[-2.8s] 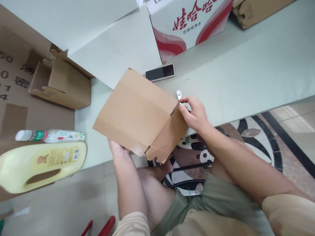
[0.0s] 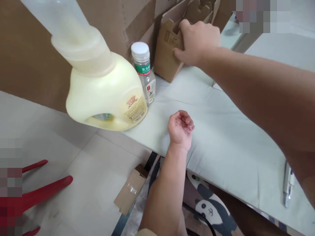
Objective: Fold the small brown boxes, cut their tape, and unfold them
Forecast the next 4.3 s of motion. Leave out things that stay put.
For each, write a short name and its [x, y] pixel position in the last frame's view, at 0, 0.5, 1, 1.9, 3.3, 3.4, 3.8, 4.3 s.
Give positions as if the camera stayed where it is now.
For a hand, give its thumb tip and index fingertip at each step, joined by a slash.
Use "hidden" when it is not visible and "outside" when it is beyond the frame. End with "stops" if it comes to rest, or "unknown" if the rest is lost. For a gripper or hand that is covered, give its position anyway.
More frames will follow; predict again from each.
small brown cardboard box: [172, 47] [228, 105] [266, 152] [237, 136] [240, 143] [243, 142] [257, 133] [260, 143]
left hand: [178, 114]/[185, 117] [170, 119]/[173, 117] [275, 162]/[279, 141] [280, 172]/[251, 143] [283, 202]/[298, 150] unknown
right hand: [176, 51]/[183, 30] outside outside outside outside outside outside outside/[312, 177]

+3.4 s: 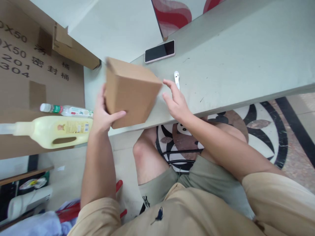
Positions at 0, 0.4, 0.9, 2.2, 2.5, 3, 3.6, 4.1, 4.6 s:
small brown cardboard box: [143, 95] [133, 87] [142, 89] [144, 89] [144, 88] [144, 88] [144, 88] [146, 89] [146, 90]
white utility knife: [177, 80] [177, 80] [177, 80] [180, 117] [178, 120] [170, 123] [172, 121] [169, 122] [198, 125]
right hand: [161, 92]/[159, 82] [154, 110]/[146, 95] [164, 90]/[161, 87] [164, 117]/[162, 114] [161, 119]/[160, 118] [154, 121]/[159, 122] [158, 123]/[162, 119] [157, 122]/[162, 121] [186, 125]/[178, 122]

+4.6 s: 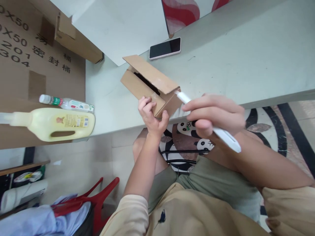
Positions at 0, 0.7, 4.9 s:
white utility knife: [207, 121] [191, 85] [191, 85]
left hand: [165, 112]/[156, 104] [142, 123]/[131, 115] [122, 102]/[125, 98]
right hand: [195, 120]/[184, 118] [177, 104]/[174, 87] [193, 66]/[186, 73]

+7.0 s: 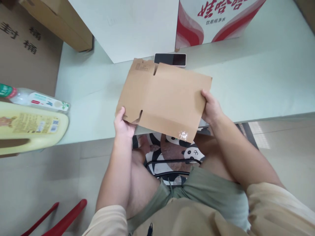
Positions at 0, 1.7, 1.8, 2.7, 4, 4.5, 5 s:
small brown cardboard box: [165, 100] outside [273, 17] stops
small brown cardboard box: [65, 24] [65, 24] [65, 24] [65, 24] [65, 24] [65, 24] [17, 54]
left hand: [125, 106]/[127, 103] [138, 95]/[144, 99] [138, 95]/[144, 99] [140, 101]/[144, 105] [102, 100]/[103, 115] [92, 106]/[96, 117] [91, 101]/[96, 111]
right hand: [200, 89]/[193, 92] outside/[288, 37] [268, 49]/[256, 61] [226, 93]/[226, 91] [224, 97]/[226, 95] [109, 58]/[103, 55] unknown

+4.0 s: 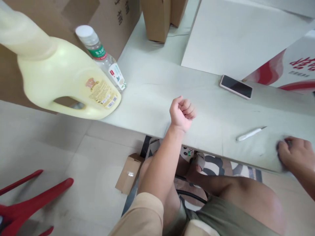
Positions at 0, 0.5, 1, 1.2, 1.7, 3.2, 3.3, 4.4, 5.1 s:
small brown cardboard box: [157, 18] [157, 18] [155, 24] [153, 28] [222, 124] [235, 116] [237, 118] [225, 102] [222, 104]
left hand: [182, 97]/[179, 112] [157, 96]/[157, 108] [160, 91]/[160, 102] [155, 93]/[156, 105] [125, 90]/[141, 108] [229, 124]/[218, 100] [232, 129]/[222, 100] [198, 105]/[202, 98] [216, 116]/[205, 113]
right hand: [281, 142]/[285, 142] [196, 61]/[193, 56] unknown

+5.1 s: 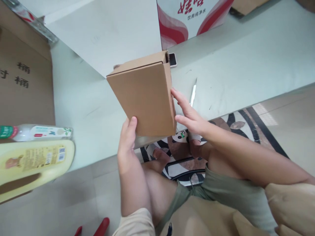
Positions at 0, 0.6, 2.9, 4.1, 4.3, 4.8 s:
small brown cardboard box: [145, 95] [158, 99] [152, 107] [147, 115] [147, 115] [149, 117]
white utility knife: [193, 94] [193, 94] [193, 94] [193, 93] [192, 92] [203, 109]
left hand: [133, 117]/[139, 112] [146, 116]/[146, 111] [190, 214]/[186, 202] [121, 127]/[136, 125] [126, 127]/[140, 125] [141, 129]/[149, 132]
right hand: [174, 120]/[167, 91] [183, 119]/[169, 102] [174, 126]/[163, 109] [191, 103]/[192, 102] [192, 95]/[186, 90] [199, 104]/[193, 98]

